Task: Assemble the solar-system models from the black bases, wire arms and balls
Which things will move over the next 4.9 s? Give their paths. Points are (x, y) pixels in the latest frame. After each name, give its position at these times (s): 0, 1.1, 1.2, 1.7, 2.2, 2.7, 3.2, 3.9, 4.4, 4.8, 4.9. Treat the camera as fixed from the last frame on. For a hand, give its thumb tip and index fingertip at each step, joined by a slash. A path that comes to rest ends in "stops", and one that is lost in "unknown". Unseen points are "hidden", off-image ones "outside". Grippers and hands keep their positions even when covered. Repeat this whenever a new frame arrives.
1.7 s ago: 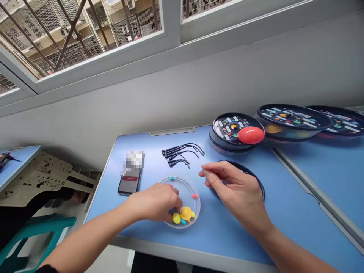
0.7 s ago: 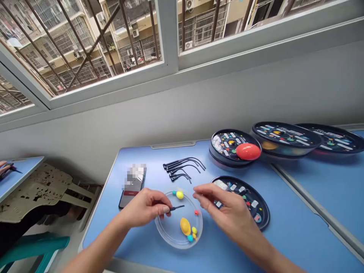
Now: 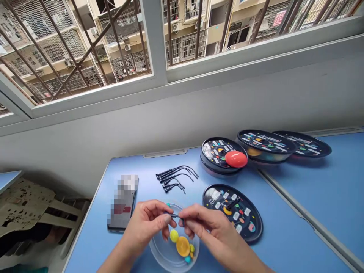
short black wire arm: (175, 216) (176, 233) (176, 231) (176, 226) (179, 227) (177, 232) (175, 226) (180, 225) (162, 197) (166, 196) (169, 198)
left hand: (173, 217)/(174, 215) (178, 238)/(185, 238) (176, 232)/(185, 234) (180, 235)/(180, 224) (183, 236)/(181, 228) (180, 238)/(182, 233) (180, 233)/(178, 226) (177, 228)/(178, 225) (159, 197)/(160, 196) (162, 197)/(163, 197) (165, 199)/(166, 199)
right hand: (185, 219)/(177, 223) (189, 211)/(192, 225) (189, 214)/(189, 226) (187, 216)/(186, 218) (185, 222)/(181, 226) (185, 231)/(181, 238) (184, 224)/(186, 232) (182, 224)/(180, 223) (193, 205)/(190, 210) (189, 214)/(186, 221) (189, 216)/(187, 223)

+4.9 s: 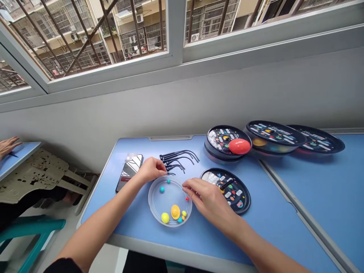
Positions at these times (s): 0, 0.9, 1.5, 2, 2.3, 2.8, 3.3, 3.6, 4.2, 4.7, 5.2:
longest black wire arm: (180, 152) (179, 151) (187, 146) (239, 220) (239, 241) outside outside outside outside outside outside
left hand: (166, 174)/(167, 175) (159, 159)/(166, 157) (164, 165)/(166, 162) (192, 220)/(195, 212) (196, 242)/(202, 233) outside outside outside outside outside outside
right hand: (186, 187)/(183, 193) (185, 187)/(182, 195) (187, 178)/(186, 174) (226, 213)/(204, 213) (221, 225)/(219, 251) outside outside outside outside outside outside

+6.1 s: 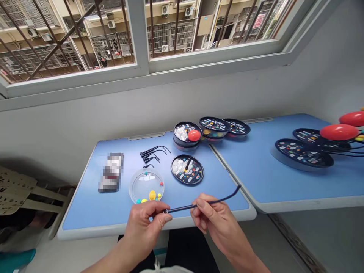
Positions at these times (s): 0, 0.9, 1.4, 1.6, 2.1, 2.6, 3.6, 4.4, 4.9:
longest black wire arm: (206, 203) (223, 148) (218, 149) (217, 151) (210, 155) (208, 161) (199, 162) stops
long black wire arm: (155, 147) (155, 147) (155, 147) (155, 147) (155, 147) (155, 147) (154, 146) (211, 156) (205, 151)
left hand: (168, 212)/(170, 212) (186, 161)/(190, 154) (187, 162)/(193, 156) (190, 162)/(193, 160) (186, 166)/(189, 168) (182, 170)/(185, 170) (140, 154)/(141, 155) (182, 161)/(182, 163) (182, 159)/(182, 157)
right hand: (195, 197)/(195, 216) (205, 147)/(206, 152) (200, 150)/(202, 155) (198, 153)/(201, 156) (195, 160)/(199, 164) (193, 179)/(196, 181) (184, 178)/(186, 184) (198, 153)/(194, 158) (194, 148)/(191, 152)

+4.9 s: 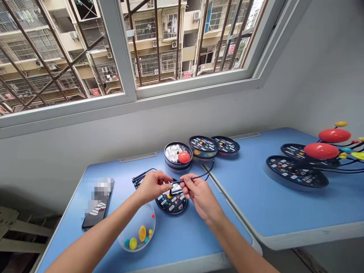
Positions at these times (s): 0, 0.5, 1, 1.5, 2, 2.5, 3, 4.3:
long black wire arm: (195, 177) (196, 178) (196, 176) (196, 186) (200, 188) (196, 187) stops
medium-long black wire arm: (144, 172) (144, 172) (144, 172) (144, 172) (144, 172) (144, 172) (146, 172) (191, 177)
left hand: (173, 186)/(173, 184) (171, 185)/(174, 187) (170, 187)/(173, 190) (169, 193)/(171, 199) (169, 193)/(172, 198) (136, 174)/(140, 174) (132, 178)/(135, 179) (169, 189)/(171, 186)
right hand: (183, 175)/(182, 179) (183, 176)/(181, 179) (179, 175)/(182, 180) (179, 191)/(184, 201) (181, 196)/(184, 207) (182, 199)/(185, 210) (181, 199)/(184, 211) (180, 180)/(180, 181)

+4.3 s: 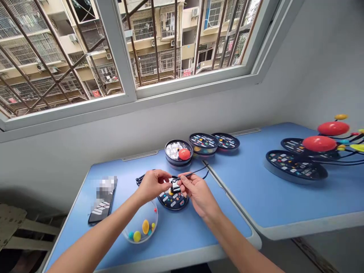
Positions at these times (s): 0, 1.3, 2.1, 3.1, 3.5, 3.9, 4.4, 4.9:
medium-long black wire arm: (191, 173) (192, 177) (190, 178) (189, 178) (191, 182) (187, 185) (182, 189) (182, 189)
left hand: (170, 185)/(172, 181) (171, 182)/(173, 183) (170, 184)/(173, 185) (171, 187)/(173, 188) (171, 191)/(173, 193) (170, 193)/(172, 195) (152, 177)/(154, 172) (136, 178)/(138, 180)
right hand: (181, 175)/(180, 176) (180, 176)/(183, 179) (179, 175)/(182, 179) (176, 177)/(180, 182) (177, 182)/(180, 193) (182, 202)/(187, 215) (183, 209)/(187, 218) (180, 204)/(177, 207)

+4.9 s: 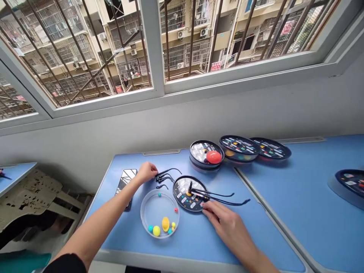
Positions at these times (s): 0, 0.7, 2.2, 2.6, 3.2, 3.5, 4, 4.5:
medium black wire arm: (168, 170) (145, 158) (189, 239) (208, 244) (222, 201) (220, 188) (231, 187) (234, 191)
left hand: (156, 173)/(158, 175) (149, 170)/(149, 173) (203, 251)/(202, 233) (197, 244)/(201, 235) (188, 183)/(194, 183) (193, 181)/(197, 182) (193, 180)/(196, 181) (193, 188)/(195, 190)
right hand: (205, 209)/(201, 211) (169, 214)/(169, 220) unknown

